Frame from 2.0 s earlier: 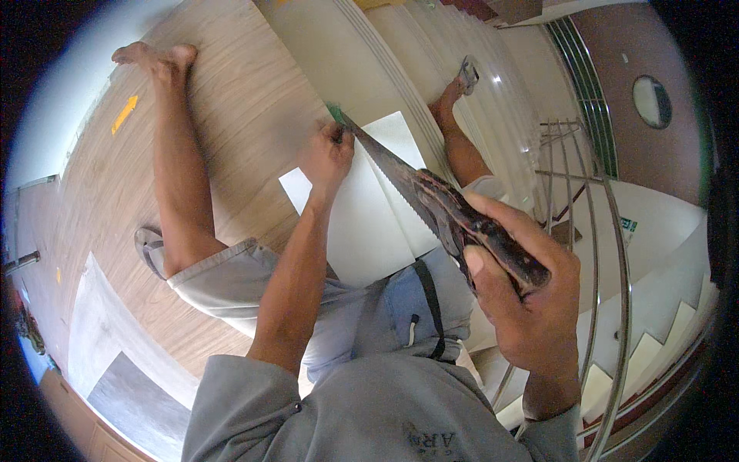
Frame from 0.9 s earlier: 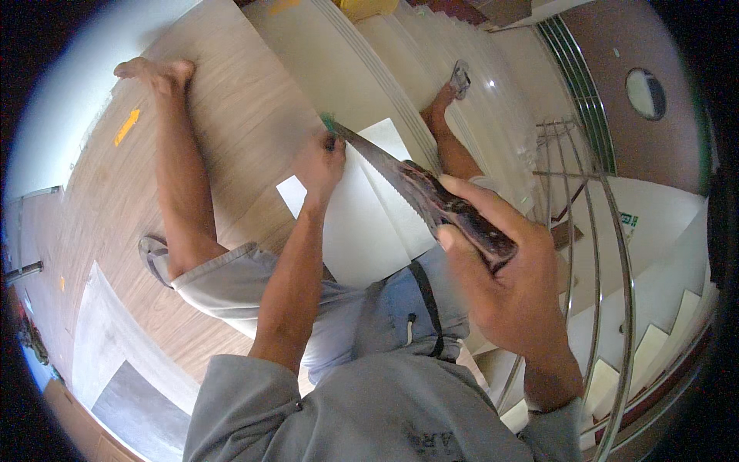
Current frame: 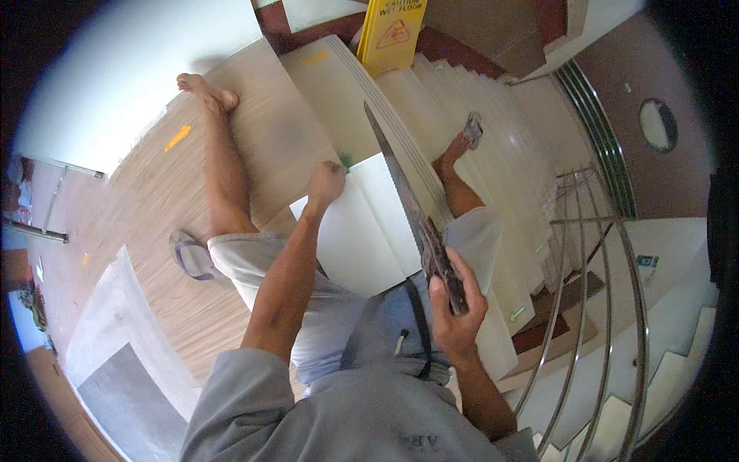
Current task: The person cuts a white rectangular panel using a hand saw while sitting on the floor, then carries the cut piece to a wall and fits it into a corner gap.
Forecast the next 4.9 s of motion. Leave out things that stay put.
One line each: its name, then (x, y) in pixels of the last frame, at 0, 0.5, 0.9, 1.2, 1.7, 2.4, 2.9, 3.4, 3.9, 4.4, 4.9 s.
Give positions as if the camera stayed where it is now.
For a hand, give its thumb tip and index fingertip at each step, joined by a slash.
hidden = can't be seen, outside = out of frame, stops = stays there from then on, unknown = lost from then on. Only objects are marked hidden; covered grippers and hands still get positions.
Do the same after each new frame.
hand saw with dark handle: (423, 228) (422, 227) (425, 252) (414, 259) (417, 284) (407, 305) (398, 301) (419, 315) (410, 309) (411, 300) (405, 288)
white panel with green edge: (361, 224) (339, 190) (321, 169) (318, 170) (309, 166) (308, 154) (308, 161) (302, 148) (298, 143) (303, 144) (303, 147)
left hand: (343, 168)/(340, 172) (329, 127)/(328, 127) (317, 118)/(316, 116) (316, 124)/(311, 120) (307, 114)/(302, 109) (277, 105)/(280, 86) (279, 104)/(280, 85) (268, 93)/(267, 78) (264, 86)/(263, 73) (269, 92)/(265, 76) (271, 92)/(266, 76)
right hand: (435, 281)/(448, 250) (441, 306)/(459, 262) (438, 332)/(460, 286) (434, 330)/(455, 287) (427, 349)/(451, 309) (409, 363)/(432, 318) (410, 366)/(429, 325) (419, 369)/(447, 332) (412, 362)/(438, 321) (408, 350)/(439, 311) (403, 340)/(434, 296)

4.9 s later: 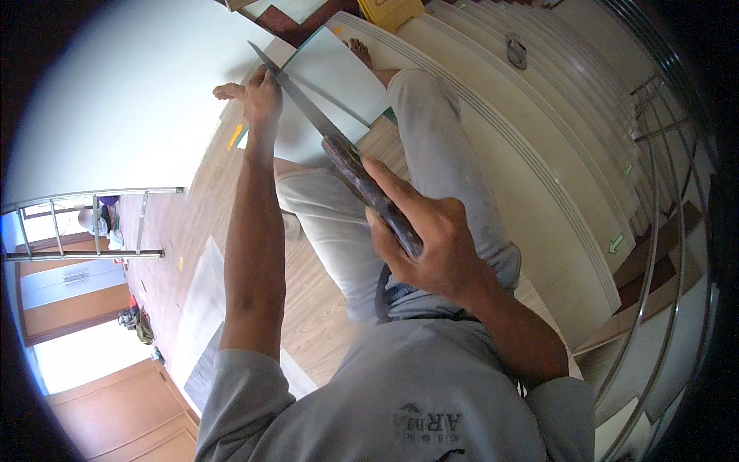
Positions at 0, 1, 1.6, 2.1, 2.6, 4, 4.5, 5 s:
hand saw with dark handle: (337, 147) (318, 127) (303, 117) (337, 138) (334, 146) (320, 137) (301, 112) (293, 99)
left hand: (267, 70)/(265, 62) (270, 71)/(275, 65) (279, 83)/(282, 76) (278, 75)/(277, 68) (283, 71)/(281, 66) (281, 72)/(276, 68) (287, 71)/(290, 65) (290, 66)/(290, 66)
right hand: (372, 217)/(375, 150) (348, 182)/(346, 128) (326, 169)/(328, 119) (374, 204)/(374, 148) (366, 218)/(369, 158) (348, 197)/(349, 134) (330, 150)/(328, 109) (328, 143)/(329, 105)

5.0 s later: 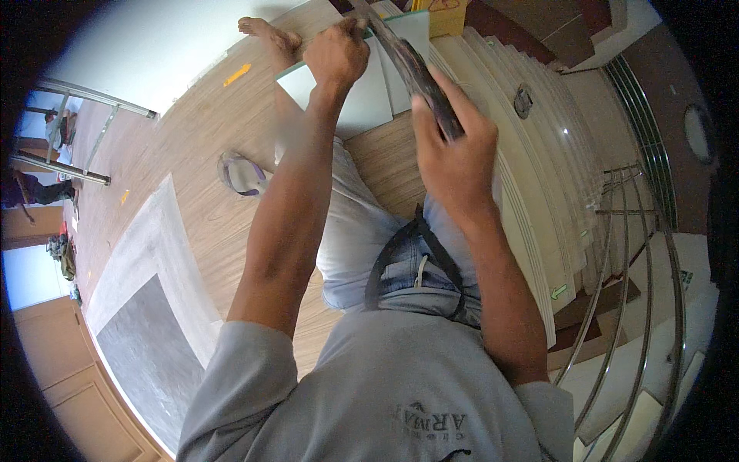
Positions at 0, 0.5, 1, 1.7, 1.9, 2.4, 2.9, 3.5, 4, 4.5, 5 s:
hand saw with dark handle: (404, 58) (401, 65) (397, 54) (417, 93) (395, 48) (392, 51) (401, 54) (434, 112) (433, 108) (447, 111) (448, 103)
left hand: (362, 26)/(358, 26) (358, 45)/(354, 30) (364, 44)/(356, 27) (364, 45)/(355, 33) (366, 46)/(360, 28) (358, 41)/(352, 31) (365, 47)/(358, 26) (361, 46)/(357, 27) (356, 42)/(350, 32) stops
right hand: (423, 116)/(433, 82) (426, 118)/(436, 84) (415, 101)/(425, 65) (442, 153)/(453, 115) (414, 81)/(422, 56) (413, 76)/(419, 48) (419, 97)/(426, 67) (462, 164)/(471, 124) (466, 156)/(469, 124) (474, 155)/(482, 115) (485, 142)/(480, 104)

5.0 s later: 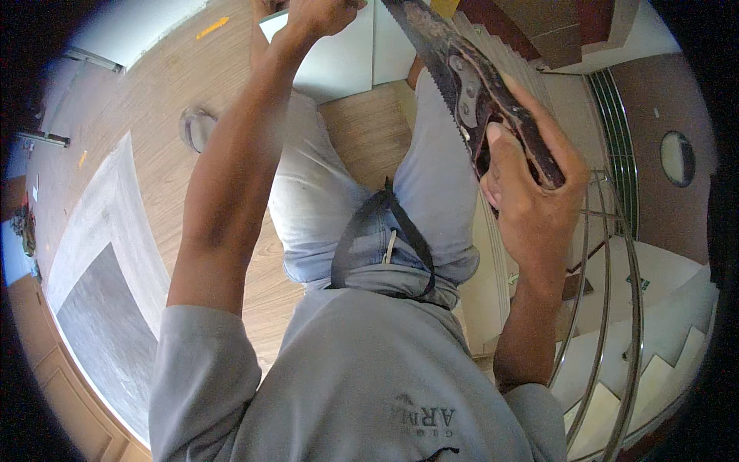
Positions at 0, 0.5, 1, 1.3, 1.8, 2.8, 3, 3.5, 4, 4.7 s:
hand saw with dark handle: (460, 72) (467, 70) (467, 67) (416, 12) (417, 9) (509, 3) (571, 48) (595, 133) (439, 72) (402, 29)
white panel with green edge: (349, 51) (353, 49) (351, 51) (353, 50) (354, 50) (352, 48) (354, 41) (362, 40) (359, 46) (369, 48)
left hand: outside (355, 2)/outside (356, 4)/outside (355, 4)/outside (357, 7)/outside outside outside (368, 12)/outside (363, 21)/(348, 10) (369, 31)/(359, 23)
right hand: (493, 119)/(492, 80) (501, 122)/(499, 81) (495, 115)/(492, 79) (443, 24)/outside (441, 21)/outside (530, 23)/(527, 0) (595, 108)/(602, 82) (590, 194)/(604, 176) (461, 159)/(485, 107) (411, 106)/(434, 47)

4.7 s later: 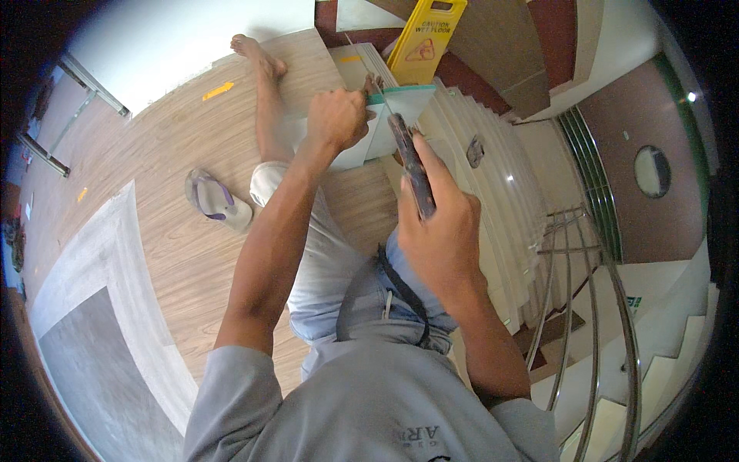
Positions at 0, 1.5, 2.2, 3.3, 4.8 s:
hand saw with dark handle: (400, 129) (415, 129) (570, 172) (555, 109) (510, 56)
white panel with green edge: (364, 129) (363, 129) (352, 118) (364, 6) (536, 102)
left hand: (364, 114)/(355, 106) (368, 106)/(355, 99) (352, 96)/(353, 68) outside (553, 120)/(553, 116)
right hand: (406, 190)/(423, 143) (435, 178)/(444, 138) (569, 249)/(586, 218) (564, 113)/(566, 116) (523, 54)/(516, 52)

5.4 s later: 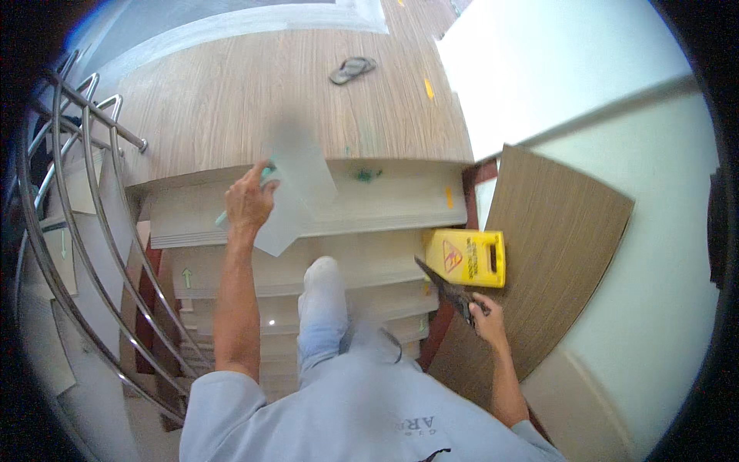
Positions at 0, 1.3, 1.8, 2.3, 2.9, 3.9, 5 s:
hand saw with dark handle: (450, 291) (491, 198) (510, 72) outside outside hidden outside
white panel with green edge: (289, 194) (260, 185) (265, 43) outside outside outside outside
left hand: (272, 184)/(265, 165) (238, 188)/(222, 170) (228, 35)/(209, 33) outside outside outside outside
right hand: (471, 307)/(474, 295) (510, 217)/(511, 211) (534, 85)/(530, 84) outside outside outside outside

